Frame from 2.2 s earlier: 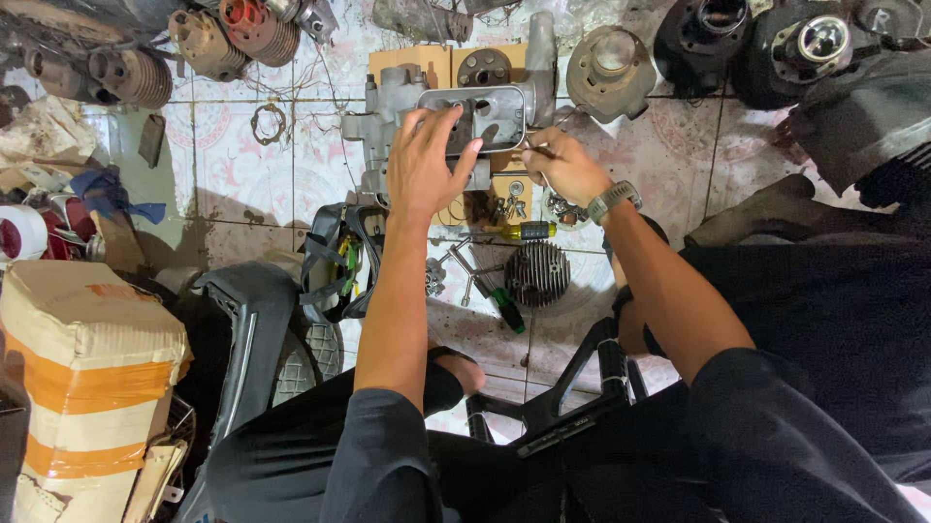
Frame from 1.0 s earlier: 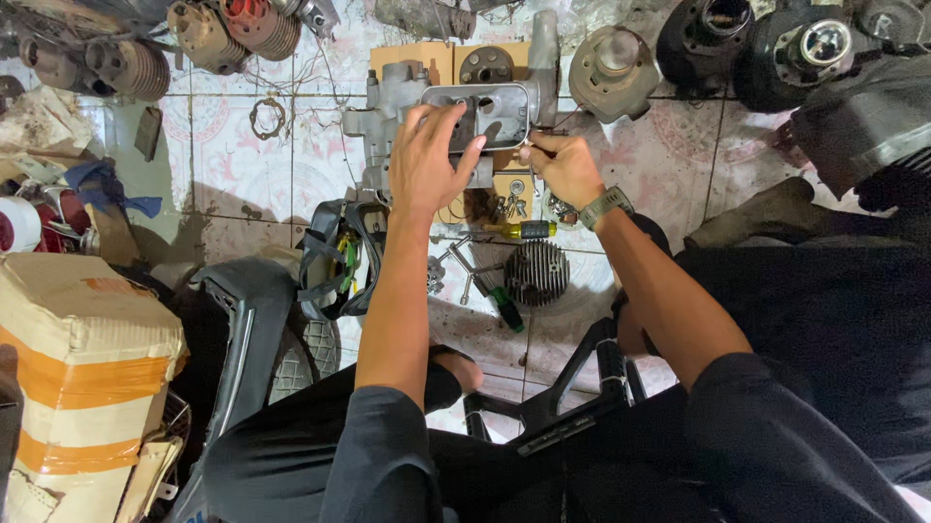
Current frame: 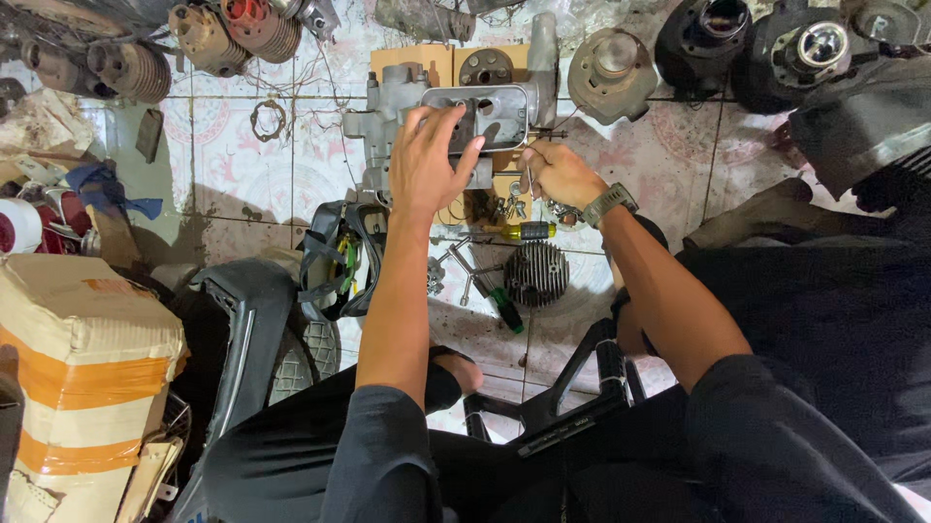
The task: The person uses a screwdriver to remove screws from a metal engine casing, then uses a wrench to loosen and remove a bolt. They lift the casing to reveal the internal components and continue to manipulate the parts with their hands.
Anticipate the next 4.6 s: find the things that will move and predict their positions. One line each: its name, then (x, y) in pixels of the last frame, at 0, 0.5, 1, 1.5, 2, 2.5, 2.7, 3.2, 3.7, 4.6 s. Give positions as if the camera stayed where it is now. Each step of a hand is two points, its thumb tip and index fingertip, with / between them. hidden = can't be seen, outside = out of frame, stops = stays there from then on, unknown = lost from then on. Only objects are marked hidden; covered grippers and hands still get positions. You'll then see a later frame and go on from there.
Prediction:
small silver wrench: (528, 176) (528, 175) (532, 176) (526, 176) (525, 176) (528, 175) (529, 175) (531, 173) (557, 108) (566, 99)
left hand: (479, 138)/(463, 111) (477, 137)/(463, 110) (478, 139)/(462, 111) (478, 138)/(463, 111) (478, 139)/(463, 111) (475, 138)/(462, 111) (472, 137)/(461, 110) (443, 116)/(432, 90) (411, 132)/(414, 129) (414, 136)/(416, 130)
right hand: (524, 152)/(520, 172) (524, 152)/(519, 172) (527, 159)/(526, 176) (524, 154)/(520, 175) (522, 153)/(516, 173) (524, 148)/(518, 167) (523, 147)/(519, 169) (526, 150)/(521, 173) (530, 105)/(538, 118) (540, 101)/(552, 110)

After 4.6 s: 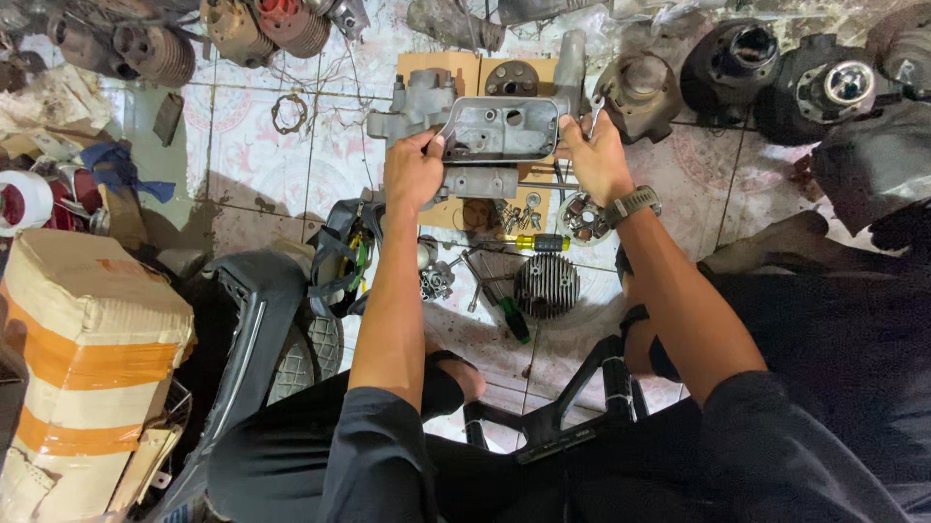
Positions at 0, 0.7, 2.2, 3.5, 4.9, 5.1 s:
left hand: (441, 140)/(443, 135) (437, 137)/(441, 130) (429, 140)/(430, 143) (372, 251)/(376, 247) (247, 315)/(319, 257) (207, 333)/(249, 284)
right hand: (570, 116)/(580, 126) (567, 115)/(578, 123) (568, 126)/(586, 123) (520, 252)/(514, 254) (392, 256)/(401, 244) (434, 275)/(439, 262)

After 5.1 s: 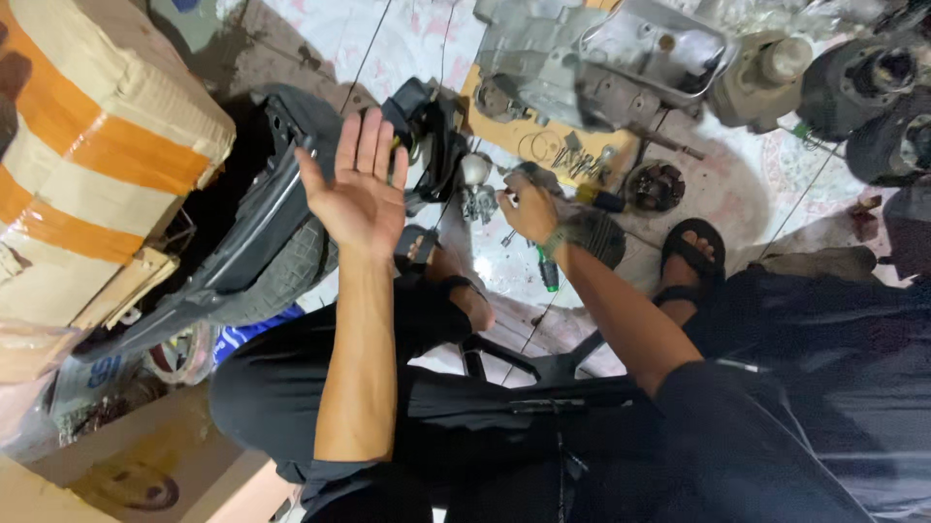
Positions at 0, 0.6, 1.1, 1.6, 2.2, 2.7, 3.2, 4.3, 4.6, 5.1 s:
grey metal carburetor body: (479, 202) (482, 203) (487, 172) (441, 168) (433, 168) (435, 162) (445, 169) (475, 175) (475, 180) (482, 181)
carburetor throttle slide with spring and cap: hidden hidden hidden hidden (587, 165) (585, 165) (599, 208) (568, 252) (564, 254) (563, 258)
left hand: (302, 151)/(358, 114) (328, 148)/(357, 131) (459, 127)/(464, 135) (403, 145)/(431, 152) (389, 146)/(424, 148) (391, 145)/(425, 144) (395, 150)/(429, 138) (421, 169)/(461, 148) (425, 170)/(467, 148) (424, 169)/(475, 146)
right hand: (501, 194)/(507, 184) (491, 211)/(499, 200) (500, 175)/(510, 156) (571, 189)/(593, 199) (578, 172)/(599, 150) (576, 169)/(583, 165) (587, 218)/(595, 190) (588, 280)/(591, 244) (580, 280)/(585, 245) (578, 281)/(589, 245)

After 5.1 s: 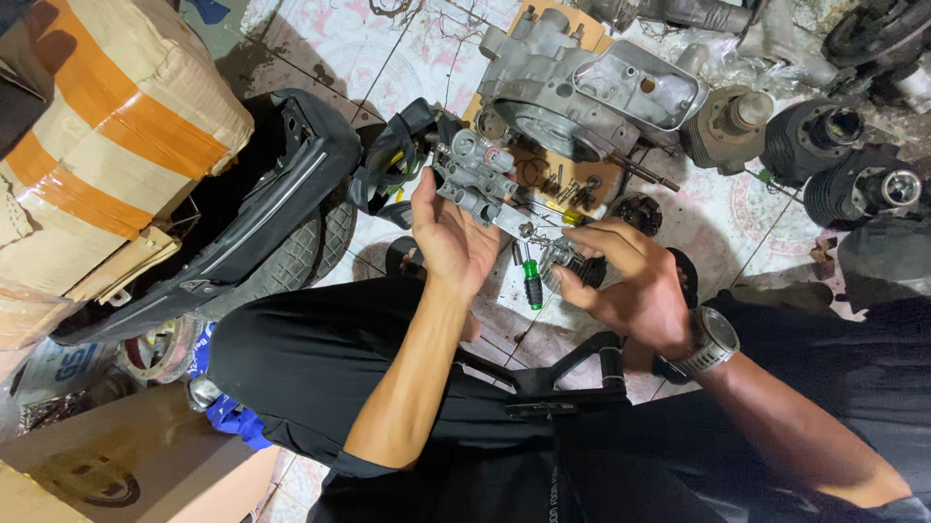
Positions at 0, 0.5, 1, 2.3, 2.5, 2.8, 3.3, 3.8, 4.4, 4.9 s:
grey metal carburetor body: (476, 176) (480, 177) (486, 177) (510, 181) (512, 183) (517, 183) (520, 187) (525, 187) (519, 183) (515, 182)
carburetor throttle slide with spring and cap: (544, 244) (541, 246) (546, 248) (574, 239) (574, 240) (575, 239) (576, 241) (578, 236) stops
left hand: (425, 163)/(471, 147) (430, 170)/(475, 152) (432, 169)/(482, 154) (464, 180)/(514, 170) (464, 182)/(514, 171) (469, 183)/(518, 168) (473, 185)/(520, 168) (476, 185)/(536, 172) (474, 184)/(527, 169) (465, 178)/(524, 164)
right hand: (556, 266)/(567, 232) (552, 269)/(563, 238) (550, 268)/(560, 233) (556, 246)/(555, 212) (553, 246)/(554, 213) (552, 246)/(562, 213) (555, 247)/(561, 222) (554, 242)/(563, 214) (556, 240)/(565, 219) (566, 238)/(579, 215)

